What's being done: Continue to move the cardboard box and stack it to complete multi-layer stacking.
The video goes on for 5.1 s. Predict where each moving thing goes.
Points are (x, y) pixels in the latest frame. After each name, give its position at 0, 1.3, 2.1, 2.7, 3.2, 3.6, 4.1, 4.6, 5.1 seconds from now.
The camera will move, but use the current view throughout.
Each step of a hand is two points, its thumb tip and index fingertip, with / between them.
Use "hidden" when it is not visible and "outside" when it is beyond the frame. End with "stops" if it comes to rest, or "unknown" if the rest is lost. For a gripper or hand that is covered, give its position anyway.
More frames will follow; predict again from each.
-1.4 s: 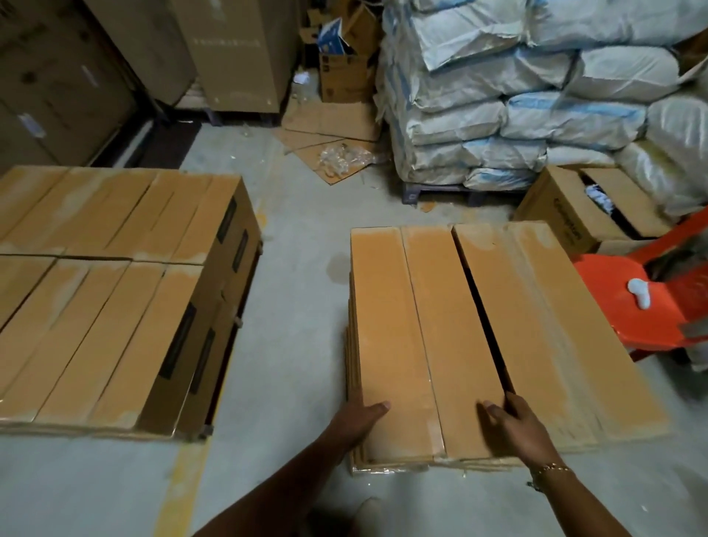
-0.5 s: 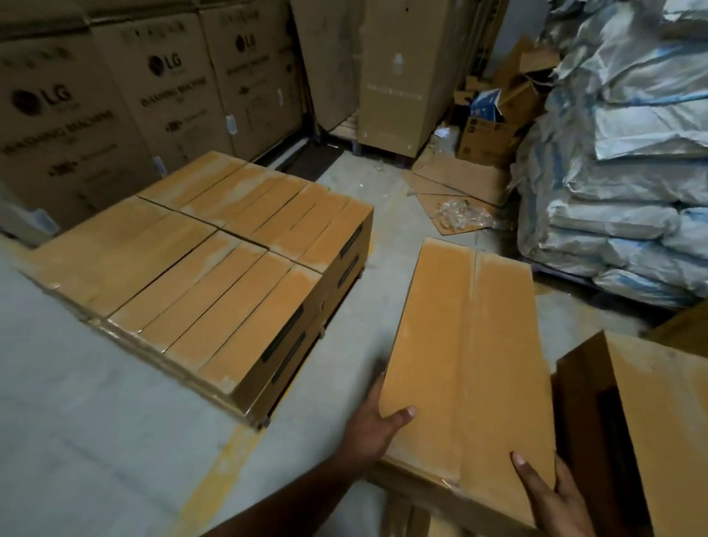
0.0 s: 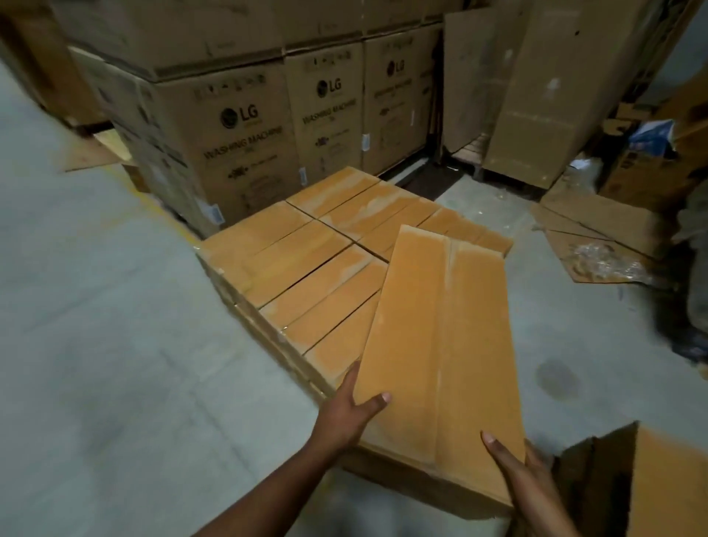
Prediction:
brown cardboard box with thin tape seam: (442, 354) (257, 210) (233, 184) (226, 182) (231, 191) (231, 189) (232, 187) (229, 185) (224, 185)
left hand: (388, 391)/(364, 356) (224, 227)/(221, 225) (204, 201)/(208, 196) (190, 194)/(202, 188) (195, 205)/(206, 201) (206, 197)/(212, 199) (206, 198)/(210, 201) (199, 202)/(199, 209) (192, 204)/(194, 211)
right hand: (483, 433)/(493, 429) (280, 255)/(293, 258) (236, 222)/(251, 226) (212, 213)/(237, 226) (211, 219)/(232, 223) (210, 221)/(235, 228) (223, 214)/(234, 226) (220, 218)/(235, 231) (218, 224)/(232, 234)

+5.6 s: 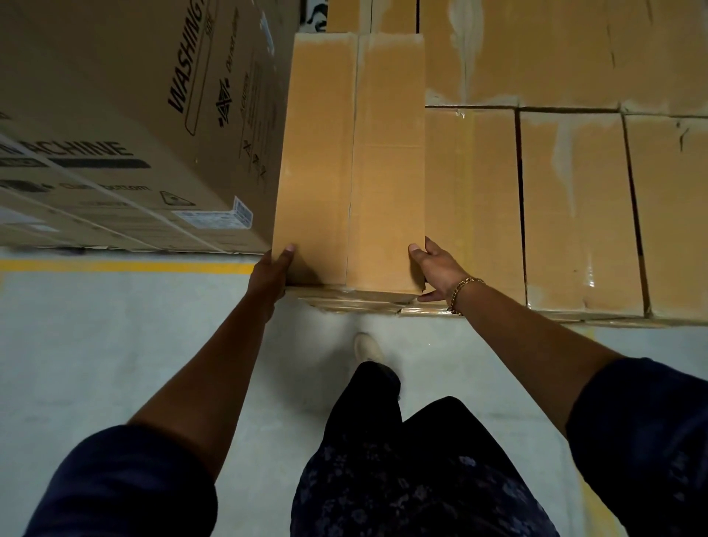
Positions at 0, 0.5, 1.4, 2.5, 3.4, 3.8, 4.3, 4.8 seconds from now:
brown cardboard box with thin tape seam: (352, 161) (351, 162) (340, 170) (332, 162) stops
left hand: (291, 243)/(280, 250) (291, 245)/(279, 251) (304, 254)/(284, 246) (484, 159)/(445, 117) outside outside outside outside
right hand: (412, 245)/(424, 239) (414, 246)/(424, 241) (397, 265)/(421, 250) (611, 206)/(632, 184) outside outside outside outside

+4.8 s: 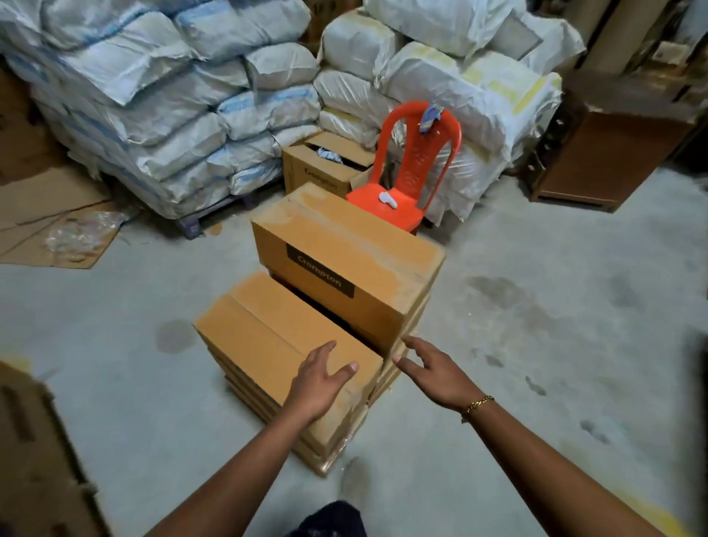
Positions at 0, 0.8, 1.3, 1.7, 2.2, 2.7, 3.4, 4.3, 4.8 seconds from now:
brown cardboard box with wide pale tape marks: (347, 257) (350, 258) (348, 251) (283, 273) (122, 474) outside outside outside outside
left hand: (355, 362)/(336, 338) (364, 269)/(345, 279) (375, 273)/(346, 274) (330, 291)/(293, 305) outside outside unknown
right hand: (394, 353)/(402, 333) (398, 238)/(406, 227) (399, 235)/(394, 230) (349, 251)/(339, 242) (225, 422)/(215, 408) outside outside unknown

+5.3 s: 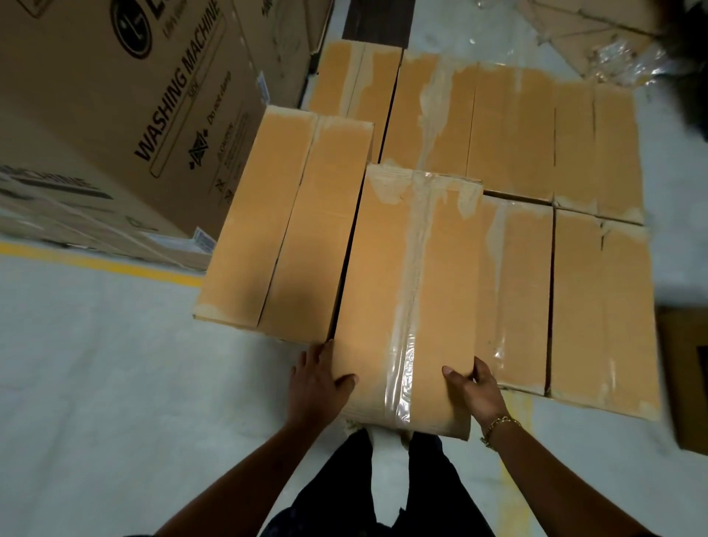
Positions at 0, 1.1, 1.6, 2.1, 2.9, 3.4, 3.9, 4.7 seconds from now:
brown cardboard box with wide pale tape marks: (412, 293) (411, 256) (412, 248) (414, 245) (414, 239) stops
left hand: (357, 380)/(329, 345) (335, 372)/(320, 334) (331, 367)/(325, 314) (324, 359)/(326, 317) (322, 351)/(327, 318) (324, 348)/(329, 319) (326, 352)/(332, 321) (329, 342)/(332, 335)
right hand: (442, 371)/(457, 362) (443, 334)/(469, 349) (422, 367)/(468, 330) (436, 376)/(474, 327) (447, 370)/(476, 319) (446, 372)/(474, 323) stops

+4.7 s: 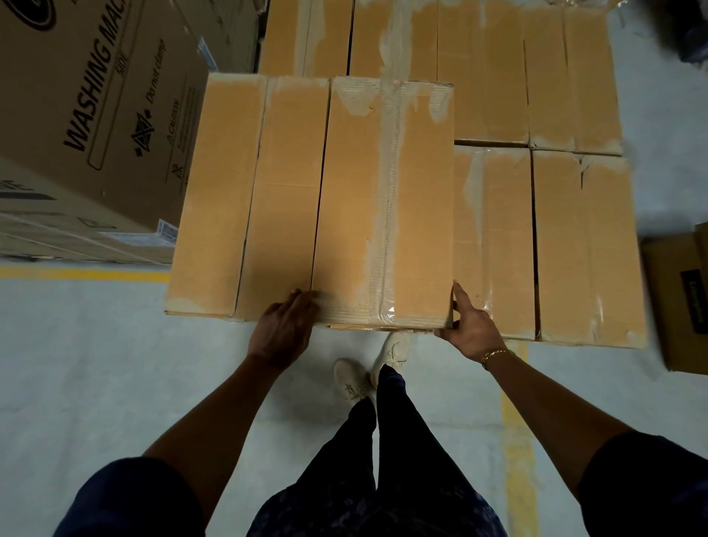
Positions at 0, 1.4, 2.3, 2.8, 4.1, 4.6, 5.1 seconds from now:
brown cardboard box with wide pale tape marks: (386, 199) (384, 208) (365, 206) stops
left hand: (310, 317)/(313, 310) (322, 316)/(297, 279) (381, 283)/(358, 244) (707, 292)/(664, 234) outside outside outside
right hand: (434, 334)/(454, 280) (427, 303)/(448, 275) (481, 302)/(487, 284) outside outside outside outside

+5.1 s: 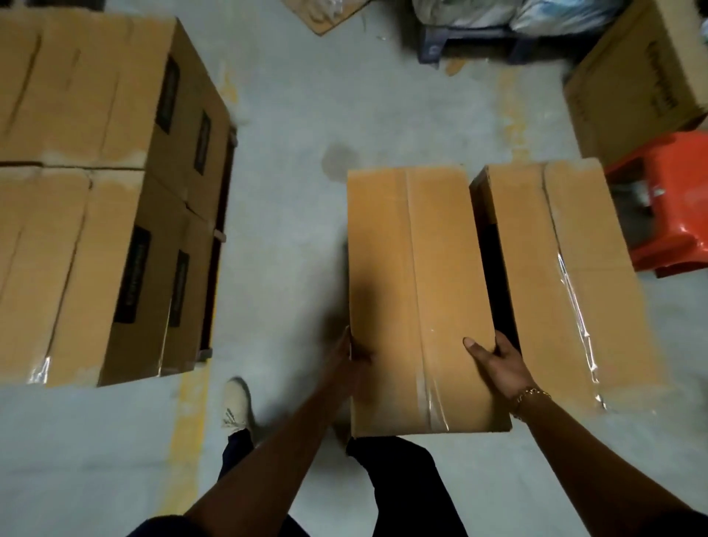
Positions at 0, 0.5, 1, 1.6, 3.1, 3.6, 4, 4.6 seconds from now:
brown cardboard box with clear tape: (420, 297) (292, 280) (41, 295) outside outside outside outside outside
left hand: (367, 361)/(359, 328) (146, 384)/(131, 344) outside outside outside outside outside outside
right hand: (464, 335)/(481, 327) (277, 359)/(329, 325) outside outside outside outside outside outside

